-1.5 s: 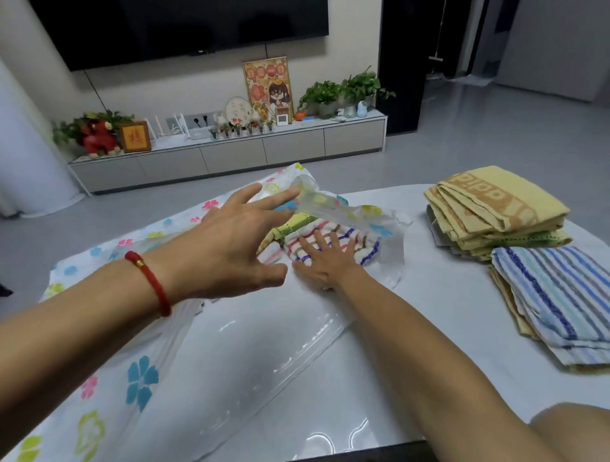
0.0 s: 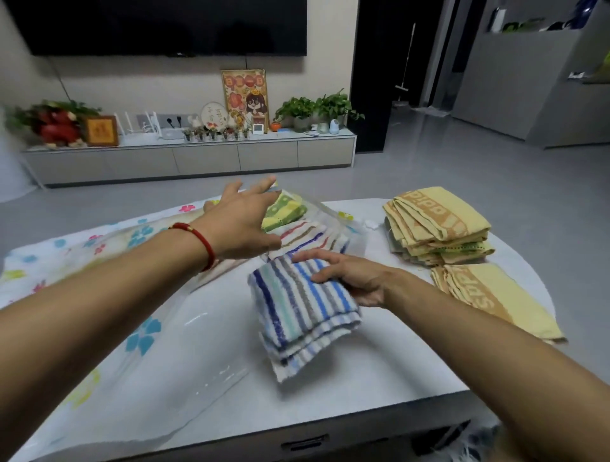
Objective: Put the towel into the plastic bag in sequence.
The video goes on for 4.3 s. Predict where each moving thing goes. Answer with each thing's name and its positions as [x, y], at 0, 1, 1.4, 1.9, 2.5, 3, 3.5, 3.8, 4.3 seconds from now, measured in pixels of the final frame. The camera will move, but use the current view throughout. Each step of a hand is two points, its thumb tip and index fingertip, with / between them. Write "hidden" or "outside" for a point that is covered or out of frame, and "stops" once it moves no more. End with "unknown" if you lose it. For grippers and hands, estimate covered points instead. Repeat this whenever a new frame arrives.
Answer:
clear flower-print plastic bag: [172, 310] [202, 309] [207, 312] [171, 320] [169, 306] [175, 314] [206, 304] [228, 287] [186, 306]
blue striped towel: [303, 305] [303, 244] stops
yellow towel with orange lettering: [496, 298] [499, 312] [484, 308] [423, 332] [229, 291] [234, 302] [240, 315] stops
yellow towel with orange lettering: [438, 217] [438, 217] [438, 217] [438, 217] [438, 217] [438, 217] [426, 215] [431, 214] [442, 263]
left hand: [282, 238]/[282, 188] [285, 254]/[289, 211] [275, 260]/[277, 219] [227, 280]/[218, 238] [213, 242]/[210, 211] [235, 259]/[243, 218] [288, 247]/[284, 224] [291, 243]/[286, 214] [250, 263]/[246, 236]
right hand: [311, 280]/[292, 263] [447, 274]/[447, 284] [497, 301]/[518, 280] [424, 308]/[402, 286] [239, 303]/[251, 285] [262, 304]/[262, 287] [448, 210]/[449, 206] [446, 218]/[455, 199] [453, 242]/[431, 230]

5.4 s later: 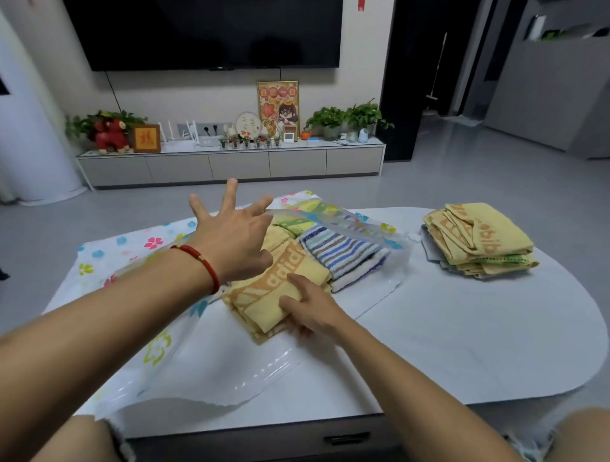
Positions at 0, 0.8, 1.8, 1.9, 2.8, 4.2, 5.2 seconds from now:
clear flower-print plastic bag: [229, 295] [275, 278] [284, 270] [284, 269] [219, 291] [219, 294] [281, 279]
yellow towel with orange lettering: [479, 231] [477, 226] [470, 230] [473, 224] [259, 315] [216, 347] [216, 347]
green and yellow patterned towel: [503, 259] [503, 259] [503, 259] [503, 259] [503, 259] [503, 259] [469, 237]
left hand: [268, 251]/[272, 219] [347, 253]/[345, 233] [350, 246]/[348, 223] [346, 248]/[348, 222] [195, 314]/[211, 238] [278, 305]/[276, 266] [318, 266]/[316, 235]
right hand: [283, 297]/[289, 273] [466, 230]/[482, 230] [475, 231]/[498, 228] [475, 225]/[495, 226] [276, 294]/[263, 271] [291, 315]/[288, 295] [488, 244]/[488, 226]

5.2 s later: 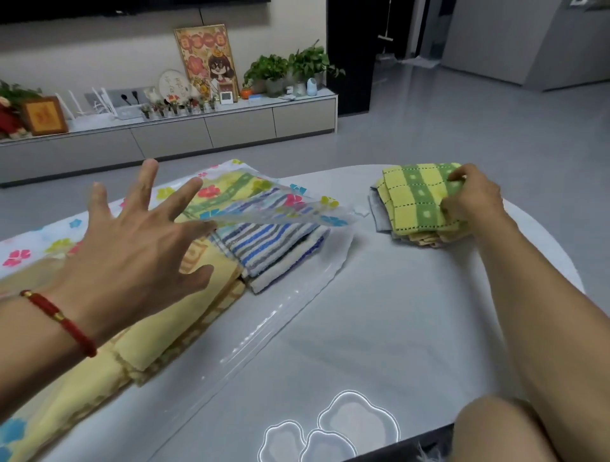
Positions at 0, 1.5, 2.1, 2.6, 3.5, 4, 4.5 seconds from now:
clear flower-print plastic bag: [152, 305] [30, 338] [47, 361] [134, 304] [57, 348] [44, 349] [72, 345]
green and yellow patterned towel: [424, 198] [58, 349] [51, 392] stops
yellow towel with orange logo: [429, 238] [429, 238] [429, 238] [423, 206] [439, 304] [169, 242] [189, 255]
left hand: [212, 275]/[210, 228] outside [152, 333]/[162, 273] [232, 274]/[232, 246] [132, 288]/[126, 233] [88, 241]/[86, 181] [168, 256]/[148, 228]
right hand: [447, 204]/[446, 180] outside [345, 307]/[329, 308] [436, 195]/[441, 185] [459, 273]/[419, 242] [197, 259]/[200, 234] [364, 251]/[364, 271]

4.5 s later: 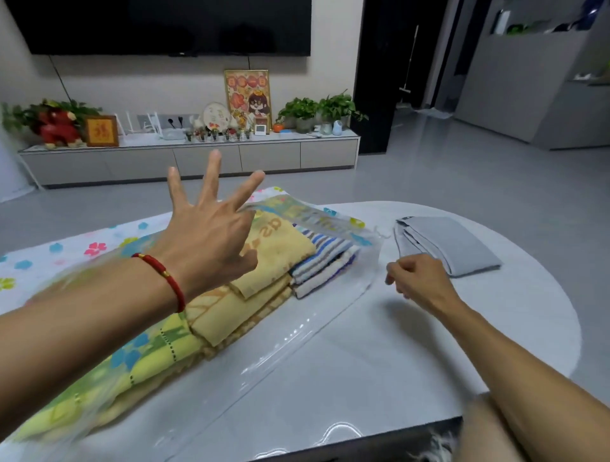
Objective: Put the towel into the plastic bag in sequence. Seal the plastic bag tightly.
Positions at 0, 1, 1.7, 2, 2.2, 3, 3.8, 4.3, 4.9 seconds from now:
clear flower-print plastic bag: [186, 310] [191, 306] [156, 321] [161, 311] [159, 308] [178, 300] [200, 300] [233, 286] [252, 284]
gray towel: [446, 244] [435, 303] [366, 380] [179, 289] [172, 302] [173, 270] stops
small white sealing clip: [383, 232] [383, 232] [383, 232] [383, 232] [383, 232] [383, 232] [422, 297] [443, 332] [438, 332]
left hand: [257, 252]/[242, 231] [243, 277]/[241, 239] [161, 275]/[170, 236] [143, 245]/[157, 211] [149, 262]/[162, 227] [216, 330]/[229, 282] [208, 382]/[203, 385] [441, 342]/[430, 311] [421, 336]/[419, 335]
right hand: [393, 269]/[392, 285] [429, 314]/[429, 312] [384, 346]/[349, 312] [195, 284]/[191, 255] [168, 309]/[183, 283] [309, 293]/[308, 280] [389, 319]/[383, 323] [430, 321]/[432, 329] [430, 320]/[436, 333]

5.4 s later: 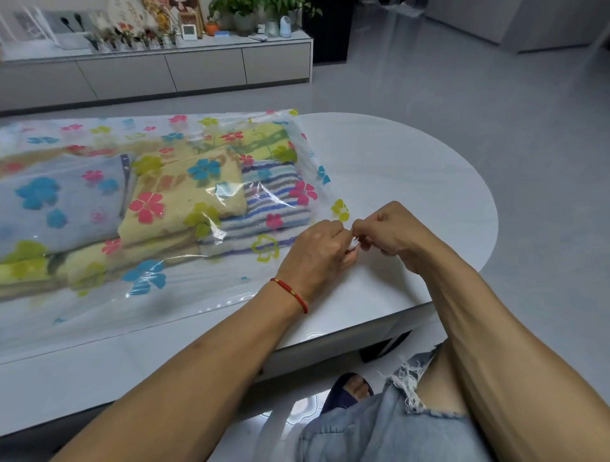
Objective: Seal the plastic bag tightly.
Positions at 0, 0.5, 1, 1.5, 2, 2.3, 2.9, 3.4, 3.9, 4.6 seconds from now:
clear flower-print plastic bag: [143, 214] [141, 219] [141, 221] [137, 221] [125, 224] [108, 225] [105, 232] [104, 227] [105, 222] [112, 224]
small white sealing clip: [353, 244] [353, 254] [357, 265] [310, 274] [279, 285] [191, 317] [37, 369] [8, 356] outside outside
left hand: [351, 244]/[339, 247] [344, 256]/[333, 258] [347, 250]/[330, 256] [310, 260]/[302, 260] [294, 265]/[280, 268] [246, 280]/[232, 286] [166, 295]/[163, 297] [161, 299]/[157, 298] [63, 322]/[72, 314] outside
right hand: [356, 232]/[363, 249] [357, 236]/[364, 254] [359, 241]/[380, 256] [373, 229]/[372, 235] [347, 265]/[333, 257] [336, 270]/[326, 258] [296, 290]/[275, 270] [191, 296]/[183, 295] [218, 299]/[200, 291] [147, 320]/[120, 301]

